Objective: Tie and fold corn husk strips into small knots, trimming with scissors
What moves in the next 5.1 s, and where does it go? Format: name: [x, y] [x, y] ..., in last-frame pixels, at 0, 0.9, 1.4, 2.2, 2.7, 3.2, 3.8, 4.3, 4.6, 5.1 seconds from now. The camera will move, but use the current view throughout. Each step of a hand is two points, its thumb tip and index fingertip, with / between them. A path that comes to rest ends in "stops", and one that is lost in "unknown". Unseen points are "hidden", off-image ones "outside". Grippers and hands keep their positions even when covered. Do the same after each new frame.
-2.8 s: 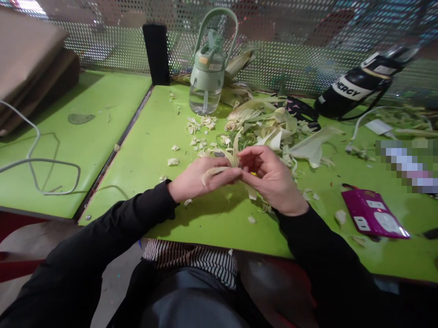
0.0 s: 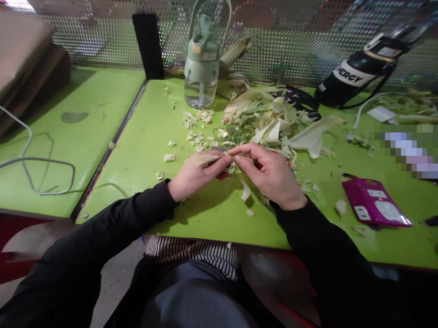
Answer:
knotted corn husk strips: [231, 160] [232, 163] [232, 164] [232, 161] [231, 162] [230, 161] [234, 161] [235, 153] [236, 159] [247, 156]
left hand: [233, 156]/[226, 171] [227, 167]/[228, 173] [228, 169]/[233, 168] [232, 171]/[232, 172] [233, 173]/[230, 172] [231, 169]/[232, 170] [234, 166]/[236, 168] [227, 158]/[231, 151] [230, 163]/[234, 158] [232, 169]/[234, 162]
right hand: [234, 157]/[228, 153] [235, 163]/[238, 167] [237, 166]/[235, 171] [236, 164]/[232, 164] [233, 165]/[230, 167] [232, 166]/[229, 165] [234, 162]/[234, 163] [244, 145]/[244, 160] [243, 144]/[231, 154] [260, 136]/[255, 146]

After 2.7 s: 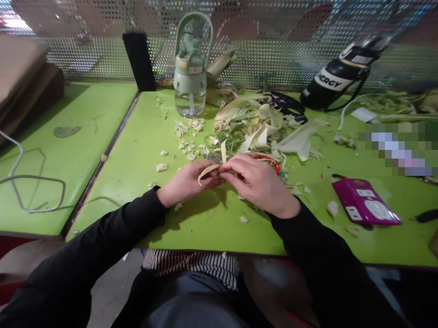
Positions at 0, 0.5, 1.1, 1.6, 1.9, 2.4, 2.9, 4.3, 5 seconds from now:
knotted corn husk strips: [220, 169] [220, 168] [223, 168] [223, 160] [225, 166] [236, 162] [226, 165] [223, 172] [225, 171]
left hand: [223, 180]/[220, 179] [221, 176]/[222, 177] [223, 173]/[225, 175] [217, 165]/[220, 158] [220, 170]/[224, 164] [222, 176]/[224, 169] [225, 166]/[225, 173] [230, 182]/[226, 173] [232, 181]/[226, 188]
right hand: [223, 172]/[220, 173] [221, 173]/[219, 172] [222, 169]/[222, 170] [230, 153]/[233, 166] [230, 151]/[220, 160] [245, 143]/[242, 153] [232, 154]/[227, 161] [227, 157]/[223, 162] [223, 164]/[224, 165]

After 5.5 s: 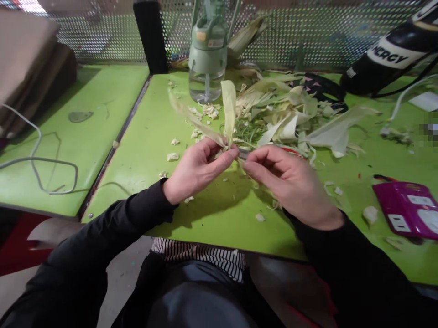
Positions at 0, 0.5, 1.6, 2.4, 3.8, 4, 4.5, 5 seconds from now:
knotted corn husk strips: [229, 148] [244, 159] [248, 162] [242, 161] [245, 162] [245, 165] [235, 157] [246, 174]
left hand: [240, 149]/[236, 152] [243, 151]/[236, 178] [245, 152]/[246, 166] unknown
right hand: [239, 162]/[245, 169] [247, 149]/[242, 161] [257, 149]/[257, 155] [236, 169]/[240, 162] [245, 159]/[249, 164] [247, 160]/[245, 162] [255, 150]/[250, 153] [242, 161]/[246, 171]

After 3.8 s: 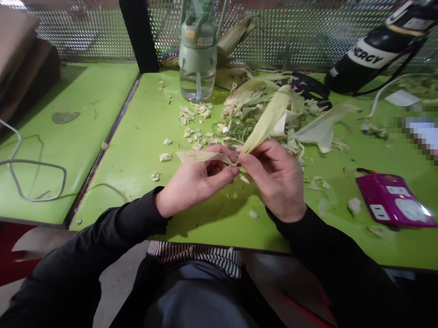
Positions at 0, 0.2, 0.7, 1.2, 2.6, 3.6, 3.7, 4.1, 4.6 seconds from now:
knotted corn husk strips: [237, 159] [237, 163] [228, 154] [238, 172] [224, 151] [222, 159] [221, 160] [223, 157] [219, 160]
left hand: [242, 167]/[235, 164] [239, 167]/[234, 170] [226, 156]/[231, 155] [244, 177]/[240, 186] [226, 154]/[229, 153] [234, 158]/[234, 162] [232, 158]/[233, 161] [224, 157]/[234, 157] [230, 159]/[223, 169]
right hand: [237, 157]/[242, 161] [239, 157]/[237, 159] [246, 147]/[242, 151] [234, 158]/[238, 168] [238, 159]/[240, 159] [221, 181]/[231, 197] [219, 182]/[230, 197] [217, 173]/[227, 186] [220, 177]/[232, 193]

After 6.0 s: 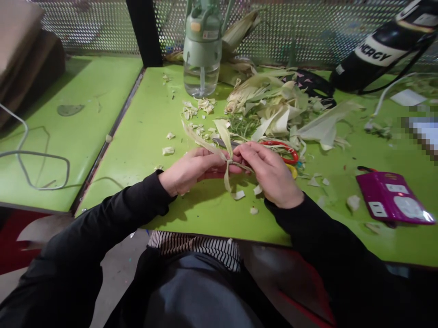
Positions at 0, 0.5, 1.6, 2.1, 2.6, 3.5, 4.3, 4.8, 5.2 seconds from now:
knotted corn husk strips: [229, 160] [237, 171] [232, 152] [232, 154] [235, 155] [231, 153] [232, 156] [236, 158] [237, 160]
left hand: [230, 161]/[241, 163] [244, 174]/[241, 183] [235, 154]/[237, 155] [242, 158]/[239, 162] [233, 158]/[233, 166] [237, 154]/[237, 158] [233, 159]/[229, 161] [235, 156]/[235, 163] [243, 161]/[237, 166]
right hand: [237, 144]/[234, 157] [229, 157]/[232, 164] [233, 161]/[235, 168] [235, 161]/[235, 170] [234, 167]/[240, 190] [233, 158]/[238, 162] [241, 155]/[244, 165] [237, 149]/[243, 159] [236, 151]/[240, 158]

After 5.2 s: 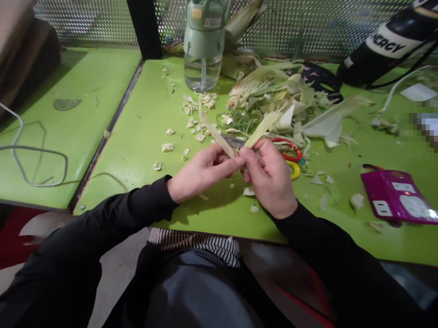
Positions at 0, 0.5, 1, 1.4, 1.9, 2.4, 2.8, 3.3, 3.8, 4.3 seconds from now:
knotted corn husk strips: [239, 157] [237, 163] [232, 144] [232, 147] [235, 151] [238, 153] [239, 149] [233, 153] [237, 161] [237, 166]
left hand: [245, 158]/[239, 164] [236, 168]/[232, 168] [234, 149]/[234, 150] [237, 153]/[233, 155] [233, 157]/[228, 168] [234, 157]/[235, 162] [243, 151]/[236, 157] [232, 158]/[229, 158] [244, 173]/[241, 179] [235, 161]/[239, 168]
right hand: [239, 148]/[242, 155] [239, 149]/[242, 160] [247, 146]/[251, 143] [235, 159]/[237, 164] [236, 157]/[236, 162] [239, 162]/[236, 168] [250, 152]/[249, 147] [242, 153]/[242, 157] [236, 154]/[237, 158] [243, 147]/[240, 154]

